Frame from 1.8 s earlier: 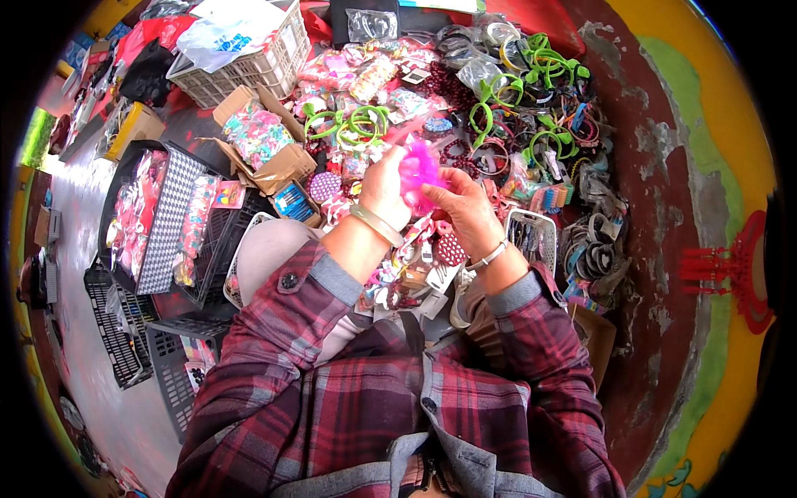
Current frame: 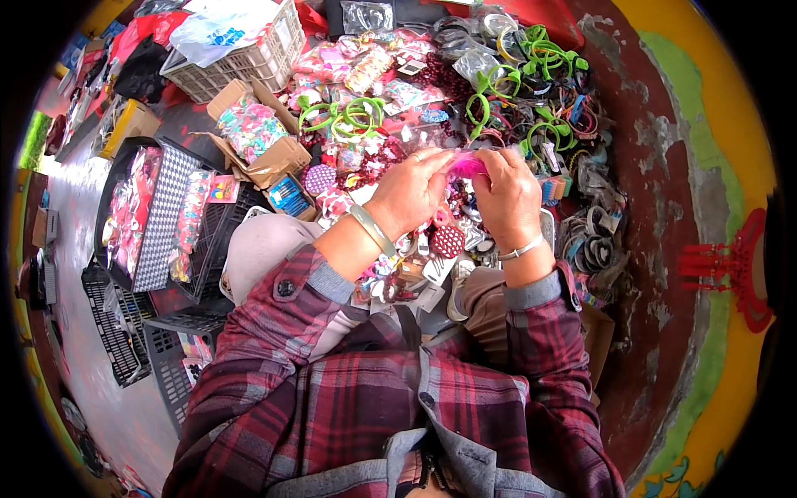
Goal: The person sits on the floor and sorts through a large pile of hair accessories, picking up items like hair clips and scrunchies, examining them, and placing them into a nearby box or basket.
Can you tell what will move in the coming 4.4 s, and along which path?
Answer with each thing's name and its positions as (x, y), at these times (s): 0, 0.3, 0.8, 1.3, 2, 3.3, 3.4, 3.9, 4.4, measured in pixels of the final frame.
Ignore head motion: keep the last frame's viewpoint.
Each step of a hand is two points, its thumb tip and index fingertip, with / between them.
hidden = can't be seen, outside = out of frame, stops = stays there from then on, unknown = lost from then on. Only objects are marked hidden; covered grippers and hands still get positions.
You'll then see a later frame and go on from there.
pink feather hair clip: (466, 167) (458, 173) (492, 141) (477, 137) (463, 138) (464, 145) (467, 145) (468, 142) (471, 149)
small clear plastic bag: hidden (436, 155) (446, 135) (427, 138) (425, 131) (431, 127) (433, 125) (437, 111) (447, 123)
left hand: (446, 169)/(452, 153) (442, 171)/(448, 169) (419, 144)/(427, 160) (419, 133)/(440, 121) (416, 118)/(442, 108) (445, 145)/(455, 127) (449, 151)/(456, 134) (435, 155)/(434, 139) (436, 140)/(452, 140)
right hand: (479, 175)/(480, 158) (470, 179)/(467, 162) (511, 145)/(504, 137) (496, 145)/(489, 136) (482, 147)/(485, 136) (472, 148)/(466, 137) (475, 146)/(472, 137) (475, 148)/(475, 142) (478, 151)/(480, 144)

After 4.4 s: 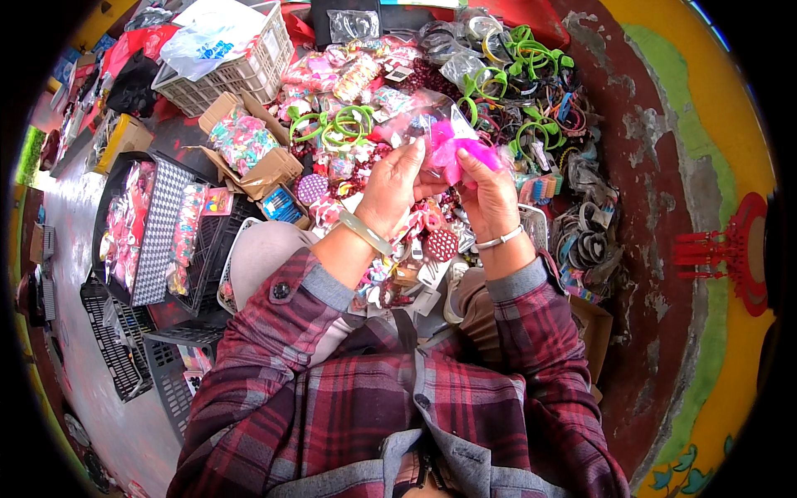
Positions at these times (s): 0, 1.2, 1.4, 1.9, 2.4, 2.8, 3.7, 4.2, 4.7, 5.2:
pink feather hair clip: (457, 152) (468, 155) (471, 158) (476, 147) (449, 164) (447, 181) (428, 183) (423, 185) (443, 180) (438, 170)
small clear plastic bag: (432, 128) (447, 135) (454, 138) (444, 142) (432, 144) (441, 153) (444, 152) (446, 162) (454, 162) (431, 163)
left hand: (422, 145)/(438, 145) (427, 149)/(449, 142) (432, 154)/(452, 147) (441, 168)/(428, 170) (431, 166)/(425, 154) (433, 170)/(425, 167) (427, 177)/(417, 164) (415, 170)/(418, 175) (423, 183)/(418, 187) (430, 182)/(418, 192)
right hand: (464, 154)/(466, 147) (460, 161)/(460, 152) (459, 158)/(459, 153) (464, 147)/(467, 145) (444, 169)/(448, 158) (447, 188)/(458, 182) (448, 196)/(446, 190) (437, 195)/(437, 183) (449, 179)/(455, 176) (440, 180)/(453, 171)

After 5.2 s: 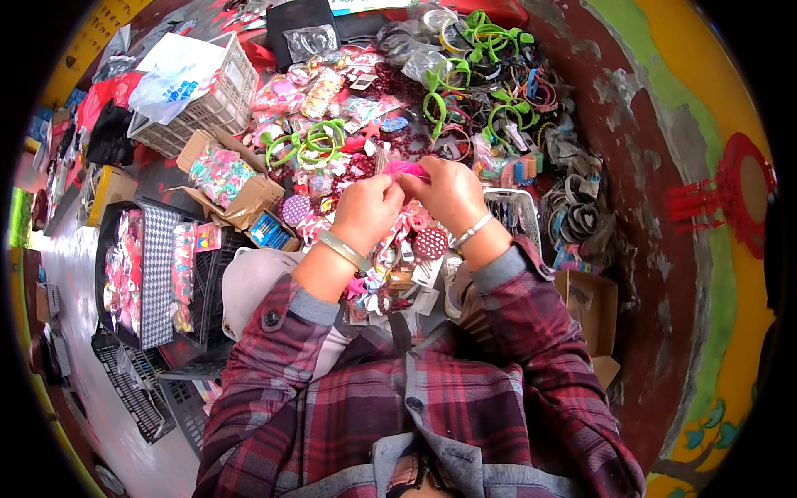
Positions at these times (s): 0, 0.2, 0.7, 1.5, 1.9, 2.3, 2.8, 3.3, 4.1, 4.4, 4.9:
pink feather hair clip: (405, 172) (410, 176) (400, 173) (407, 191) (401, 173) (396, 180) (406, 177) (409, 180) (408, 187) (401, 180) (404, 177)
small clear plastic bag: (397, 167) (399, 168) (406, 173) (407, 179) (399, 162) (395, 167) (406, 168) (408, 171) (410, 177) (404, 172) (405, 168)
left hand: (399, 186)/(389, 197) (400, 185)/(392, 198) (392, 176)/(403, 190) (410, 190)/(416, 173) (392, 172)/(397, 159) (371, 157)/(382, 153) (376, 160)/(393, 150) (373, 152)/(396, 152) (401, 171)/(408, 165) (382, 159)/(396, 154) (391, 166)/(405, 153)
right hand: (409, 182)/(421, 170) (415, 186)/(420, 179) (419, 171)/(423, 172) (446, 145)/(432, 144) (416, 167)/(414, 168) (417, 171)/(409, 168) (427, 154)/(418, 156) (431, 150)/(423, 150) (424, 161)/(421, 160) (430, 146)/(430, 128) (404, 181)/(405, 149)

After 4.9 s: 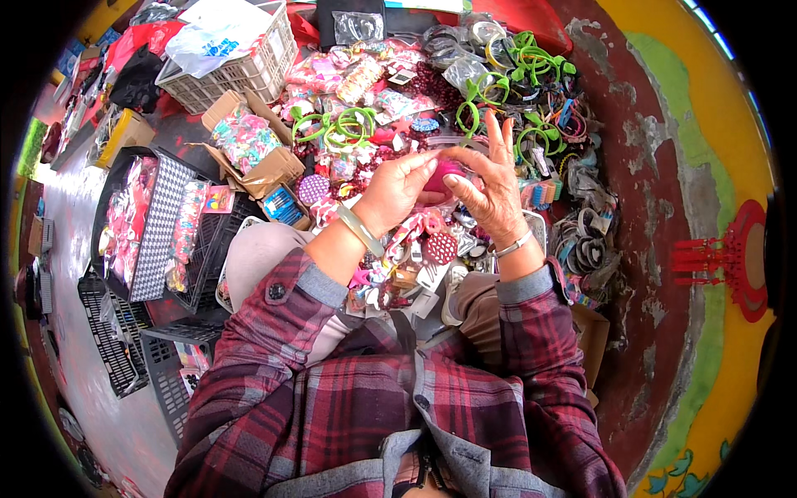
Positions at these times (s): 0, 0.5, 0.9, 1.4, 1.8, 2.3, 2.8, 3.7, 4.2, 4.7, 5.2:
pink feather hair clip: (441, 178) (444, 176) (436, 172) (434, 174) (440, 185) (442, 194) (438, 188) (433, 179) (442, 197) (442, 193) (442, 190)
small clear plastic bag: (443, 169) (448, 172) (442, 170) (439, 169) (442, 178) (442, 191) (444, 183) (440, 177) (442, 193) (444, 189) (447, 185)
left hand: (430, 165)/(445, 155) (433, 165)/(449, 159) (421, 154)/(440, 152) (424, 158)/(442, 157) (436, 169)/(449, 160) (437, 182)/(451, 166) (432, 170)/(445, 164) (420, 157)/(435, 156) (436, 179)/(447, 167) (438, 179)/(451, 169) (431, 168)/(445, 159)
right hand: (443, 181)/(449, 151) (443, 189)/(461, 167) (457, 171)/(472, 150) (448, 179)/(457, 160) (453, 171)/(454, 159) (456, 178)/(455, 173) (486, 159)/(490, 155) (480, 161)/(483, 154) (453, 176)/(451, 163) (449, 176)/(452, 171) (497, 149)/(498, 147)

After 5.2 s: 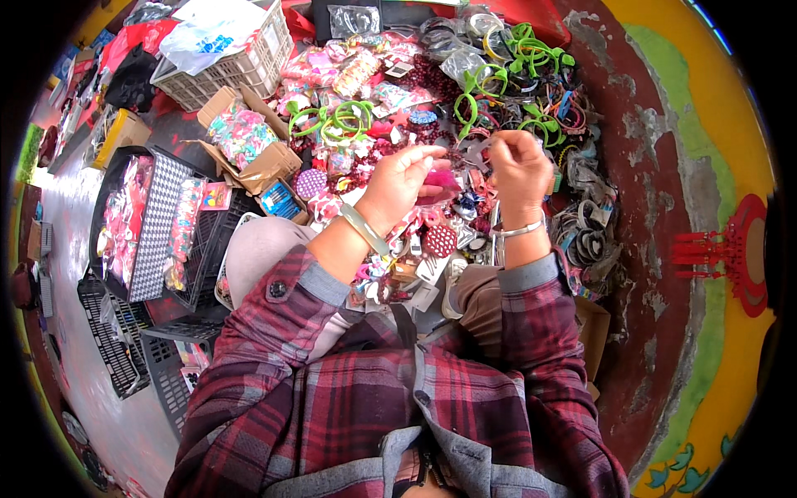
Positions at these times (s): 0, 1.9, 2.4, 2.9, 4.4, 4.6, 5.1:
small clear plastic bag: (446, 177) (437, 168) (441, 179) (443, 182) (435, 184) (432, 187) (447, 186)
left hand: (430, 160)/(444, 151) (413, 143)/(425, 138) (417, 146)/(430, 135) (410, 141)/(421, 139) (430, 155)/(428, 163) (425, 148)/(422, 161) (430, 145)/(443, 158)
right hand: (497, 141)/(498, 139) (470, 155)/(463, 147) (473, 154)/(466, 143) (484, 154)/(472, 153) (471, 169)/(471, 170) (473, 164)/(473, 167) (481, 148)/(476, 155)

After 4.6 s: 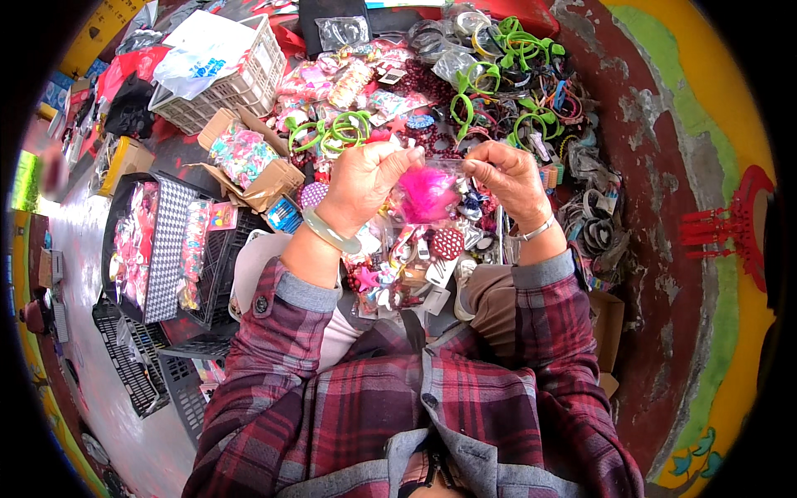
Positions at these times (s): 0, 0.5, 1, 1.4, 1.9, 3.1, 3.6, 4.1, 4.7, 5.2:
pink feather hair clip: (426, 194) (443, 194) (444, 190) (305, 155) (182, 253) hidden hidden hidden hidden hidden
small clear plastic bag: (428, 192) (443, 190) (444, 184) (306, 149) (184, 249) hidden hidden hidden hidden hidden
pink star hair clip: (366, 278) (366, 278) (366, 278) (366, 278) (366, 278) (366, 278) (366, 278) (366, 278) (399, 251) (422, 232)
left hand: (416, 154)/(416, 167) (422, 151)/(437, 162) (431, 161)/(429, 164) (269, 142)/(286, 139) (164, 266)/(167, 263) (428, 242)/(437, 219) (312, 161)/(321, 173) (343, 198)/(347, 199) (422, 233)/(412, 208) (414, 243)/(420, 238)
right hand: (467, 166)/(468, 168) (473, 148)/(470, 156) (482, 149)/(480, 153) (519, 137)/(516, 143) (448, 196)/(448, 204) (539, 202)/(510, 178) (559, 218)/(546, 205) (561, 218)/(547, 202) (562, 227)/(545, 211) (549, 224)/(532, 216)

